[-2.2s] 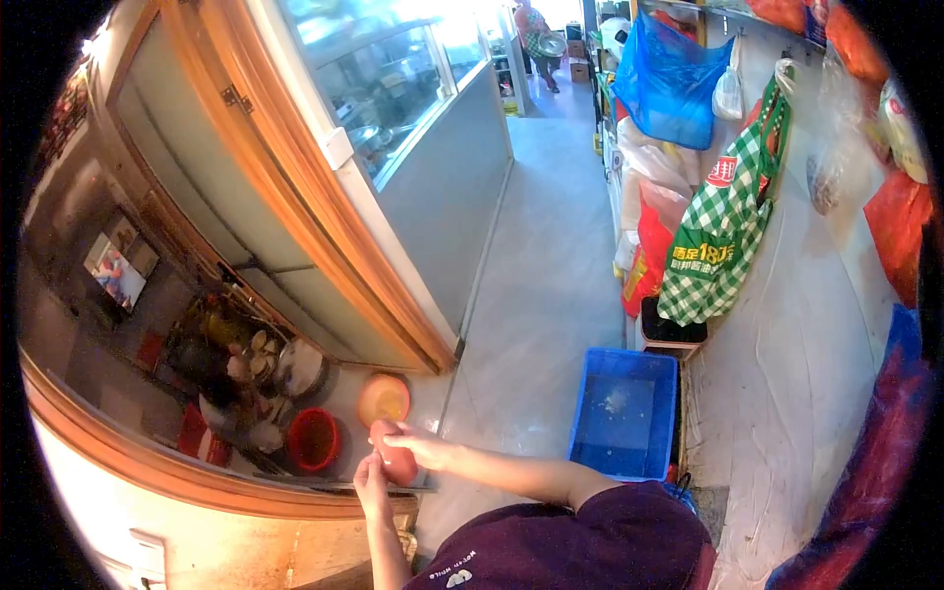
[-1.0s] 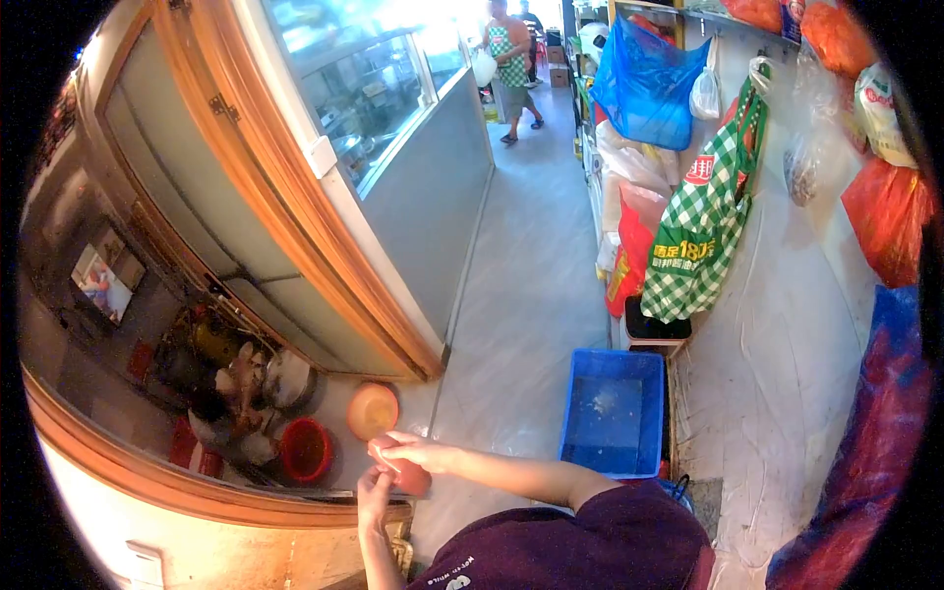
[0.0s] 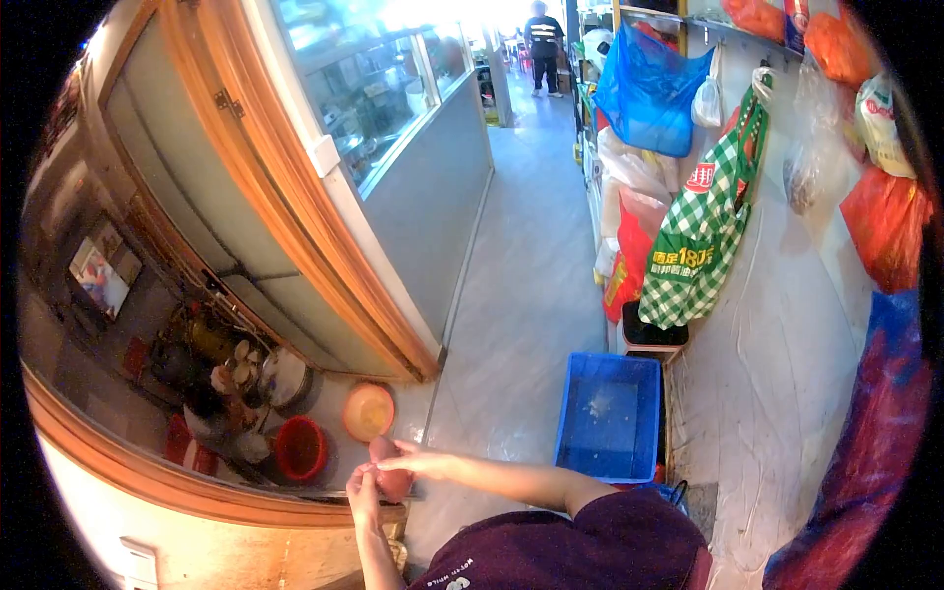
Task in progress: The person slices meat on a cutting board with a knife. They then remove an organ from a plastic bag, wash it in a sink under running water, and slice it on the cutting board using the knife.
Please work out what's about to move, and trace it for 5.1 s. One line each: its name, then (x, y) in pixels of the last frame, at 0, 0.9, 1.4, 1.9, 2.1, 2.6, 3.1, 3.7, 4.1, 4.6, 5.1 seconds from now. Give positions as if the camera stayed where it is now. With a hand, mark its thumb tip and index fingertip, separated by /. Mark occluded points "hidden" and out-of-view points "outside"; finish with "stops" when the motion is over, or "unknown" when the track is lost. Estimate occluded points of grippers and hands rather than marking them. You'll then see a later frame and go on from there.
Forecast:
reddish-brown pork kidney: (389, 469) (392, 463) (398, 458) (402, 457) (403, 457) (406, 456) (405, 464) (403, 458) stops
left hand: (372, 467)/(378, 466) (381, 462)/(384, 463) (385, 456)/(388, 460) (387, 455)/(391, 459) (388, 456)/(392, 457) (405, 463)/(393, 460) (399, 467)/(395, 465) (396, 462)/(387, 463) (396, 452)/(388, 455) stops
right hand: (379, 464)/(393, 445) (389, 467)/(379, 446) (391, 461)/(384, 429) (390, 456)/(386, 429) (390, 454)/(387, 428) (394, 453)/(393, 429) (389, 461)/(387, 437) (388, 458)/(388, 428) (389, 449)/(388, 417) (389, 449)/(394, 421) (388, 447)/(393, 424)

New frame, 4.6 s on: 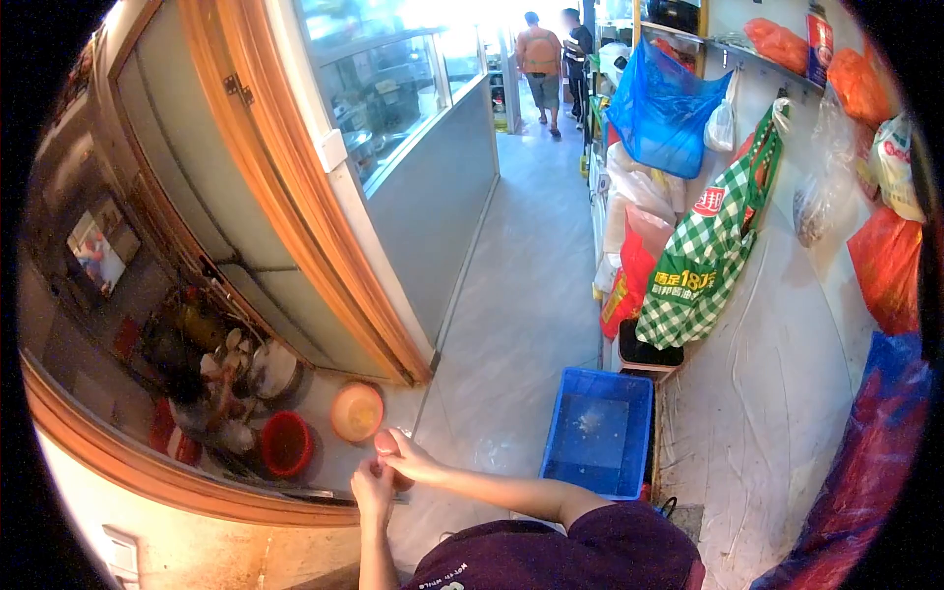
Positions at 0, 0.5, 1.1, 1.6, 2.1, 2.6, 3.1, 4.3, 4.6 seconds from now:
reddish-brown pork kidney: (392, 459) (394, 460) (401, 472) (405, 473) (385, 502) outside outside hidden hidden
left hand: (387, 461)/(379, 464) (383, 459)/(382, 463) (386, 462)/(392, 465) (389, 463)/(396, 470) (370, 502)/(378, 502) outside outside unknown
right hand: (379, 457)/(385, 428) (379, 455)/(384, 431) (382, 439)/(379, 446) (382, 438)/(381, 441) (360, 472)/(363, 483) (300, 578)/(311, 583) outside unknown

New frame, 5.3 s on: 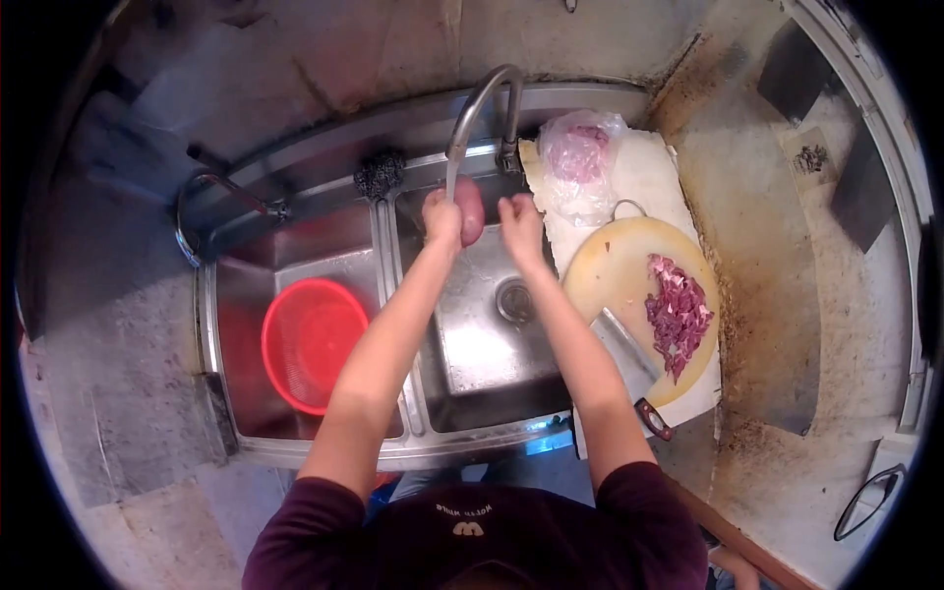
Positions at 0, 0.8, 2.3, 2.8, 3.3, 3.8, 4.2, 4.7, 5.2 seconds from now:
reddish-brown pork kidney: (465, 211) (465, 307) hidden (626, 338) (626, 335) (622, 331) (621, 329) (609, 324) (606, 323)
steel cleaver with wooden handle: (628, 363) (628, 363) (623, 383) (638, 348) (637, 333) (628, 330) (623, 334) (618, 311) (613, 307)
left hand: (443, 192)/(451, 190) (451, 291)/(457, 288) unknown
right hand: (500, 200)/(511, 201) (524, 214)/(534, 215) (625, 424)/(616, 428) (644, 385)/(636, 393) (642, 374)/(635, 381) (632, 369)/(627, 379) (623, 375)/(615, 380) (620, 358)/(620, 356) (617, 357)/(619, 357)

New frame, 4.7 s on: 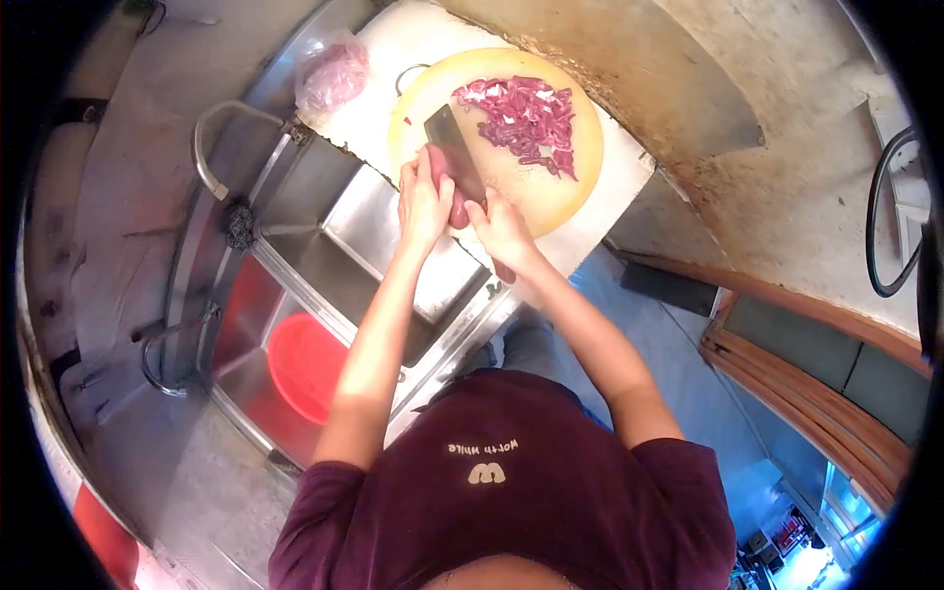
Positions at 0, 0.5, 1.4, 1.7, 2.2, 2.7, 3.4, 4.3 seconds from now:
reddish-brown pork kidney: (444, 183) (441, 184) (439, 189) (440, 191) (452, 212) (445, 197) (441, 202) (450, 182)
steel cleaver with wooden handle: (459, 162) (449, 164) (460, 216) (453, 205) (435, 122) (482, 230) (473, 242) (537, 201)
left hand: (442, 177)/(423, 149) (435, 180)/(417, 168) (435, 182)/(423, 174) (436, 184)/(427, 179) (444, 193)/(432, 169) (425, 194)/(419, 188) (433, 204)/(413, 191) (428, 177)/(426, 160)
right hand: (470, 204)/(481, 199) (464, 206)/(477, 202) (471, 266)/(483, 260) (462, 256)/(475, 254) (442, 160)/(457, 160) (504, 275)/(513, 264) (499, 292)/(511, 282) (555, 247)/(562, 246)

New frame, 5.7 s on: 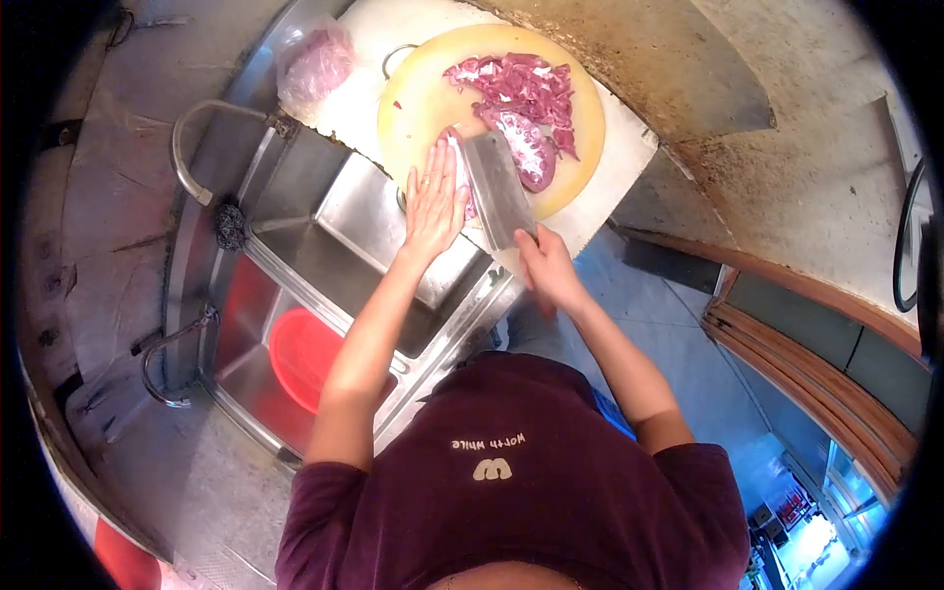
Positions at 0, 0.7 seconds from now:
steel cleaver with wooden handle: (500, 199) (481, 156)
right hand: (519, 232)/(521, 249) (496, 188)/(503, 210)

